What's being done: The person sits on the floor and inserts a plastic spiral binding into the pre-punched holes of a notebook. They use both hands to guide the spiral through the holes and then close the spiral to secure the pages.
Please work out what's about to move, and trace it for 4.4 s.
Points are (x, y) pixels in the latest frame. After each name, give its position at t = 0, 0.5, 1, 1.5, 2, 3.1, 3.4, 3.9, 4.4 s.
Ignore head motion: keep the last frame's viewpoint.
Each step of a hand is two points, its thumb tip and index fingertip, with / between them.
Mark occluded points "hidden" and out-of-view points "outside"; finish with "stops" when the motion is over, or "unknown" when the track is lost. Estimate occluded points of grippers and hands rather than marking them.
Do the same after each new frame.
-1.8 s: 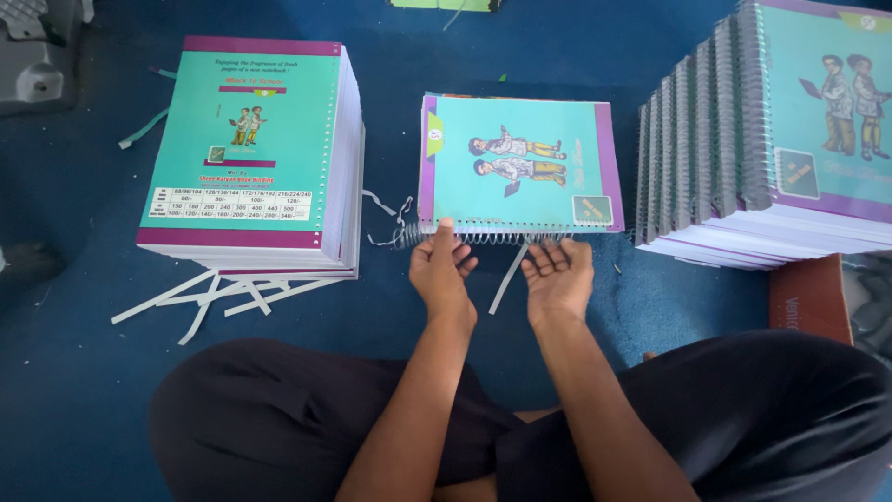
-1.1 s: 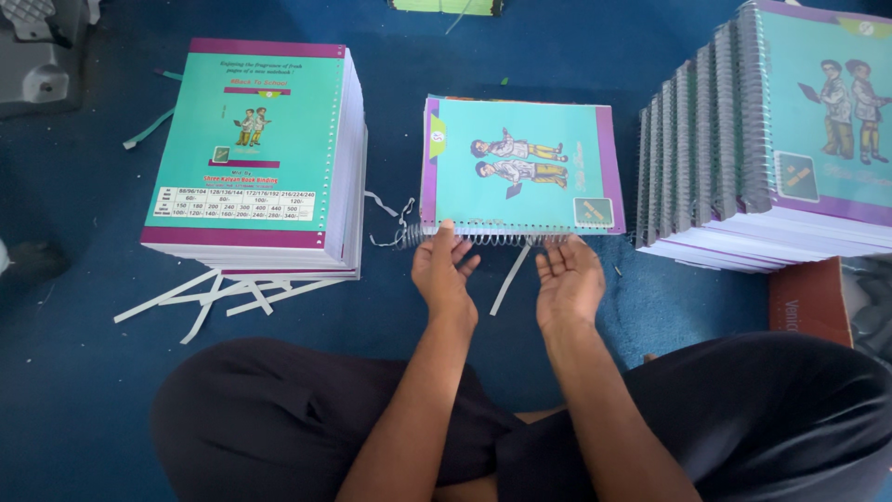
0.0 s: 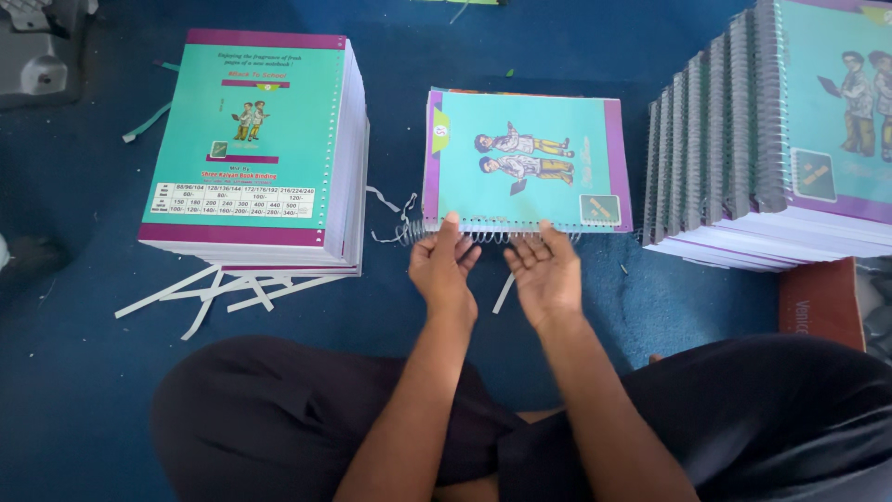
left hand: (450, 219)/(446, 236) (449, 224)/(447, 227) (443, 211)/(449, 228) (468, 221)/(462, 231) (490, 229)/(484, 225) (476, 223)/(471, 223) (476, 222)/(470, 228) (476, 234)/(473, 219) (466, 220)/(467, 228)
right hand: (548, 225)/(536, 224) (527, 232)/(530, 230) (529, 225)/(528, 225) (521, 229)/(518, 221) (521, 222)/(518, 226) (559, 223)/(541, 234) (567, 229)/(548, 232) (553, 221)/(544, 234) (538, 231)/(545, 227)

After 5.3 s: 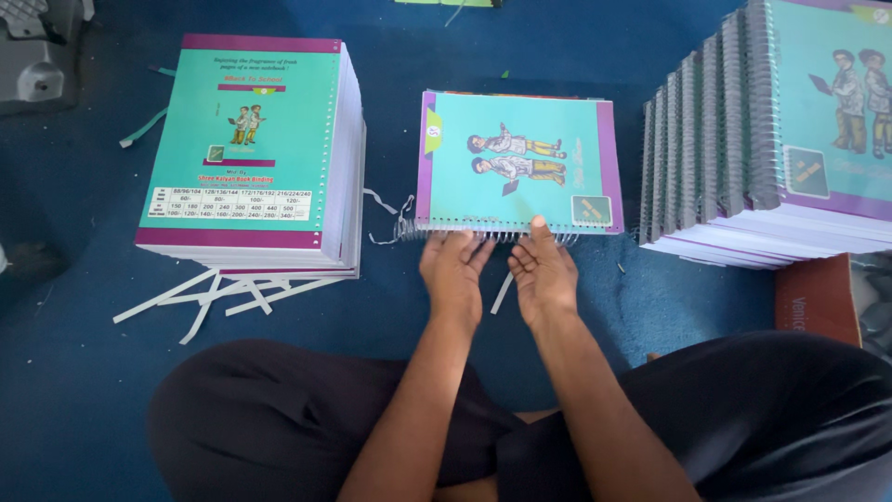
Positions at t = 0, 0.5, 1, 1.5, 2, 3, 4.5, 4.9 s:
left hand: (465, 230)/(460, 216) (463, 218)/(460, 232) (463, 219)/(466, 225) (477, 222)/(477, 218) (500, 236)/(490, 219) (472, 223)/(466, 233) (477, 219)/(466, 231) (487, 233)/(481, 217)
right hand: (537, 220)/(534, 232) (561, 235)/(553, 232) (572, 242)/(571, 238) (578, 230)/(572, 230) (587, 217)/(558, 237) (552, 223)/(540, 229) (543, 232)/(543, 227) (547, 217)/(540, 231)

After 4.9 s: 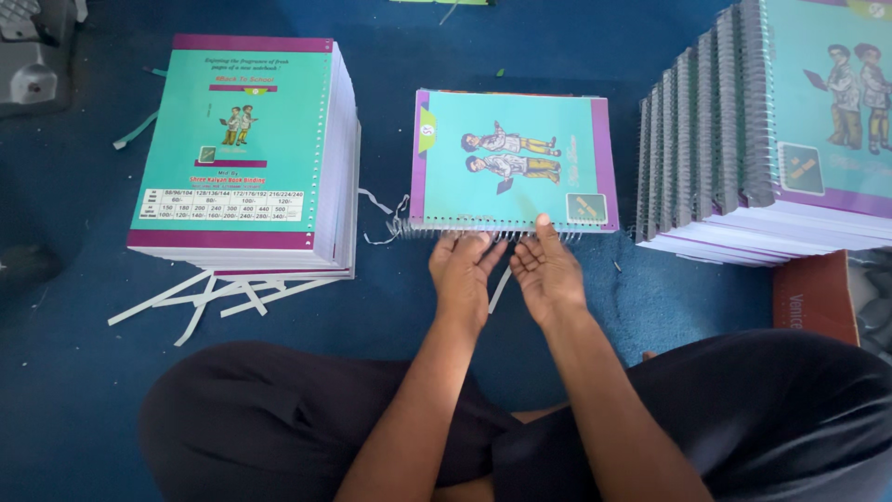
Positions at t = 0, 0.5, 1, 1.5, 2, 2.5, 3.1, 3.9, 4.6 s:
left hand: (481, 233)/(475, 217) (464, 224)/(469, 224) (470, 222)/(470, 232) (468, 220)/(470, 233) (471, 220)/(467, 223) (485, 228)/(473, 223) (492, 233)/(479, 219) (473, 225)/(466, 231) (462, 219)/(467, 232)
right hand: (542, 216)/(535, 231) (542, 223)/(532, 227) (568, 225)/(553, 228) (575, 242)/(572, 237) (583, 226)/(571, 228) (588, 212)/(557, 226) (576, 211)/(551, 227) (541, 217)/(531, 226) (541, 220)/(528, 228)

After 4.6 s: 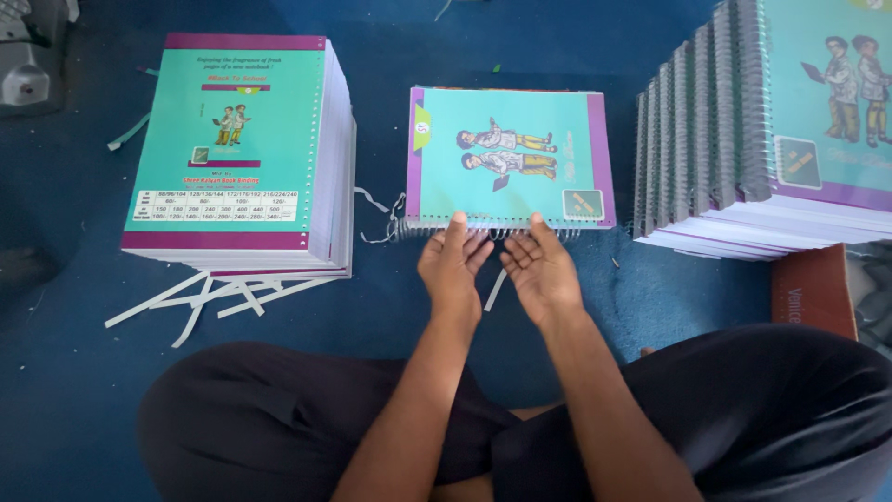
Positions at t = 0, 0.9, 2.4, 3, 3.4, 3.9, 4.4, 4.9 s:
left hand: (458, 217)/(463, 229) (467, 216)/(462, 224) (465, 221)/(467, 220) (469, 217)/(471, 228) (486, 227)/(480, 221) (464, 222)/(469, 218) (467, 216)/(471, 229) (466, 213)/(471, 225)
right hand: (538, 217)/(525, 225) (538, 232)/(541, 221) (541, 224)/(541, 225) (533, 233)/(539, 224) (543, 216)/(539, 229) (541, 222)/(536, 226) (581, 236)/(572, 233) (577, 235)/(576, 230)

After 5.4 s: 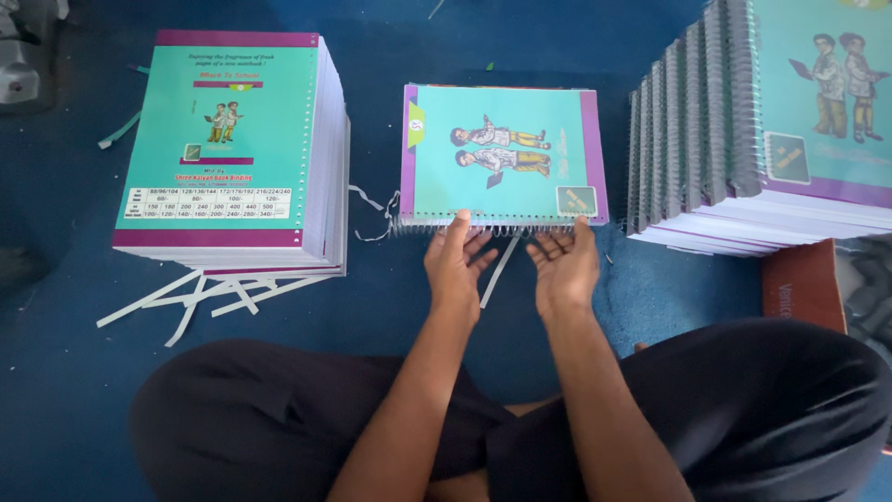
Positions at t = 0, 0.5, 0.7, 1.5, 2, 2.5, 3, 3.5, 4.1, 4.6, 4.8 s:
left hand: (463, 214)/(468, 218) (479, 223)/(467, 222) (471, 213)/(464, 224) (474, 211)/(466, 223) (479, 218)/(473, 214) (454, 216)/(460, 215) (452, 205)/(456, 220) (442, 207)/(446, 226) (447, 209)/(448, 225) (447, 216)/(446, 210) (446, 208)/(443, 224)
right hand: (586, 218)/(563, 219) (581, 217)/(558, 220) (553, 223)/(548, 215) (545, 219)/(540, 217) (542, 206)/(529, 220) (529, 215)/(529, 214) (534, 217)/(536, 209) (549, 213)/(537, 216) (552, 212)/(540, 218) (562, 207)/(542, 221) (566, 209)/(551, 213)

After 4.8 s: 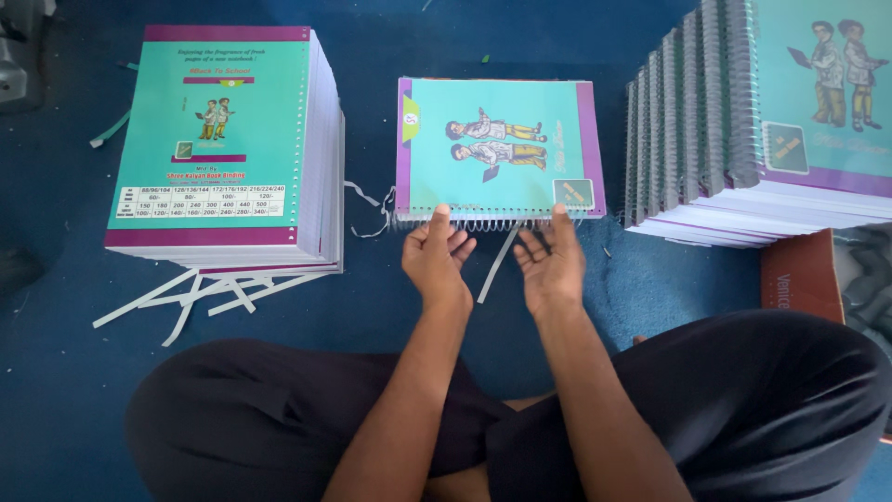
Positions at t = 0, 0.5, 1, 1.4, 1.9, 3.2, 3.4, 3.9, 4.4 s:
left hand: (441, 209)/(439, 224) (441, 209)/(440, 226) (439, 207)/(442, 219) (443, 213)/(443, 205) (455, 210)/(448, 220) (466, 214)/(454, 210) (464, 212)/(453, 222) (435, 217)/(438, 216) (427, 211)/(438, 210)
right hand: (561, 209)/(547, 213) (575, 225)/(578, 225) (586, 209)/(572, 212) (594, 207)/(571, 218) (590, 207)/(565, 212) (534, 203)/(522, 219) (528, 216)/(522, 211) (521, 210)/(518, 218) (530, 212)/(525, 214)

